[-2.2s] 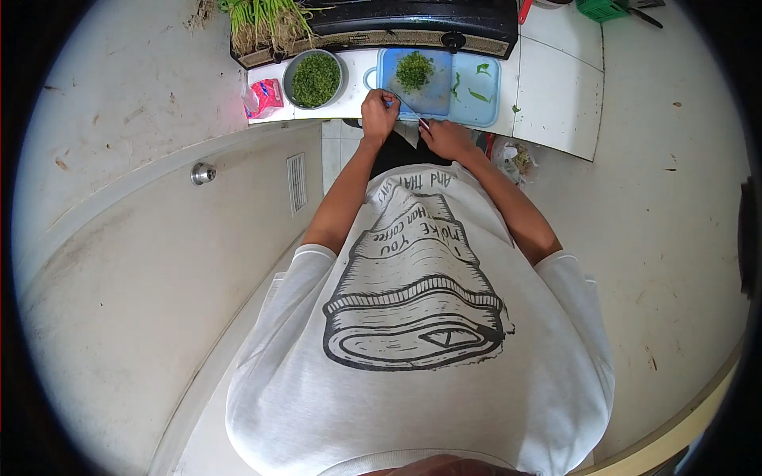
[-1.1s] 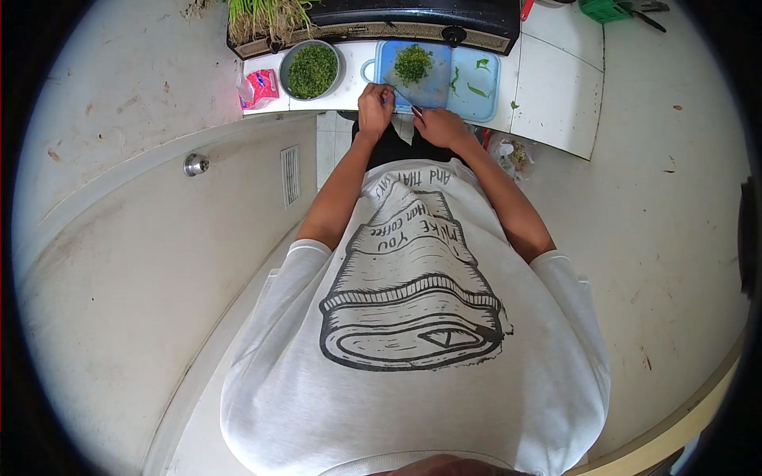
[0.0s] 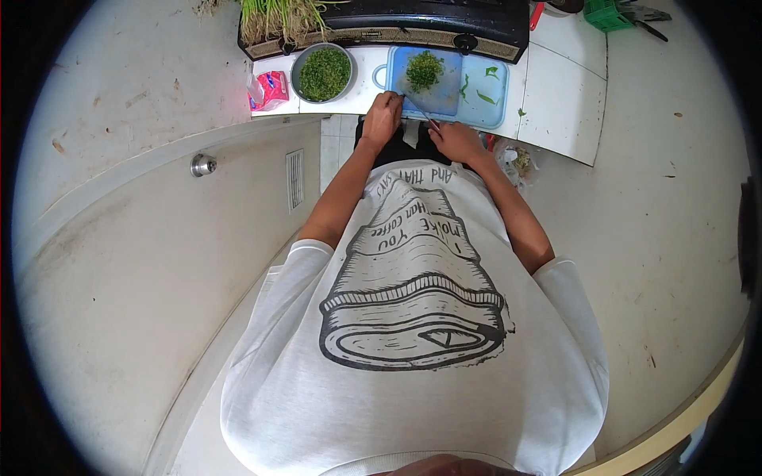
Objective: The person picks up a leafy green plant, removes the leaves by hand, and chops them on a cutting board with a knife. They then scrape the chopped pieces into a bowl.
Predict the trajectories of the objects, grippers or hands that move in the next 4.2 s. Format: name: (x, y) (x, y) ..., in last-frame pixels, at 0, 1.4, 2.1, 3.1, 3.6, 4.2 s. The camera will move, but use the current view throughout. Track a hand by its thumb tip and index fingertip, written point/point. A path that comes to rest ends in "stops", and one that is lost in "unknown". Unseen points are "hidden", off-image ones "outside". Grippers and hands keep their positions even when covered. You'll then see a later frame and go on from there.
red-handled kitchen knife: (421, 111) (420, 113) (423, 115) (448, 100) (439, 110) (443, 98)
left hand: (399, 105)/(402, 99) (398, 111)/(403, 98) (397, 115)/(401, 99) (413, 109)/(433, 86) (399, 86)/(407, 59) (401, 93)/(422, 76)
right hand: (431, 131)/(444, 137) (427, 133)/(441, 137) (433, 136)/(445, 139) (452, 114)/(463, 120) (453, 129)/(461, 127) (449, 109)/(461, 113)

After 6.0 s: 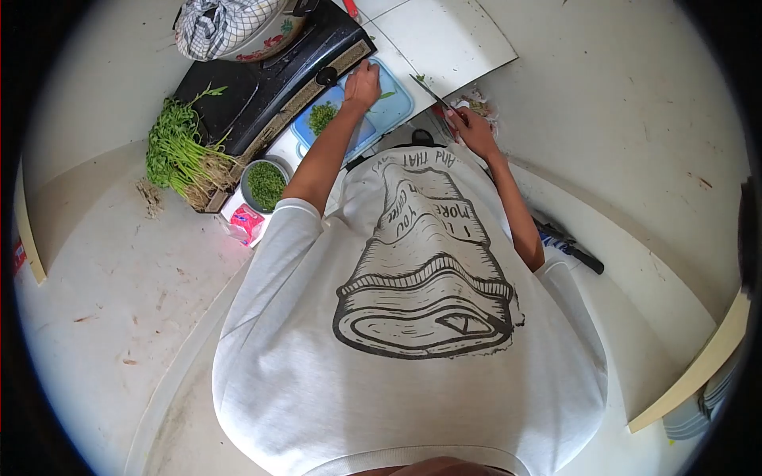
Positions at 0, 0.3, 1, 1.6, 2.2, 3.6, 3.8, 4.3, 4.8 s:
red-handled kitchen knife: (436, 98) (432, 94) (438, 90) (368, 92) (345, 120) (367, 91) (369, 87) (393, 62) (385, 63)
green leafy sprig: (387, 95) (386, 86) (384, 105) (382, 128) (373, 162) (386, 127) (387, 128) (390, 112) (379, 109)
left hand: (377, 77)/(375, 73) (389, 87)/(388, 88) (388, 89)/(386, 87) (385, 131)/(384, 125) (365, 159)/(367, 158) (385, 126)/(376, 113) (387, 123)/(382, 111) (375, 125)/(378, 122) (359, 117)/(359, 111)
right hand: (449, 113)/(455, 117) (446, 110)/(449, 112) (452, 109)/(454, 117) (390, 123)/(387, 119) (370, 150)/(368, 149) (392, 122)/(387, 119) (394, 119)/(391, 119) (405, 99)/(403, 101) (399, 101)/(399, 100)

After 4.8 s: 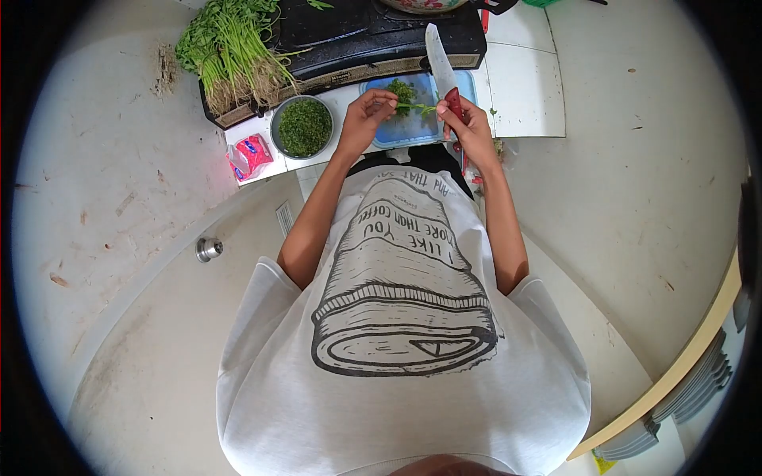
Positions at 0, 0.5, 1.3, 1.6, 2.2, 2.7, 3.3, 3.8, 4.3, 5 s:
red-handled kitchen knife: (443, 70) (436, 70) (417, 117) (411, 131) (405, 144) (393, 132) (394, 129) (390, 130) stops
green leafy sprig: (417, 107) (423, 110) (380, 126) (382, 124) (376, 133) (377, 134) (376, 134) (376, 135) (374, 133) (378, 129)
left hand: (395, 105)/(397, 101) (398, 94)/(401, 82) (381, 127)/(383, 123) (383, 128)/(384, 125) (382, 131)/(383, 126) stops
right hand: (438, 108)/(437, 108) (433, 107)/(434, 109) (429, 138)/(436, 142) (425, 152)/(431, 152) (413, 160)/(423, 158) (402, 152)/(414, 151) stops

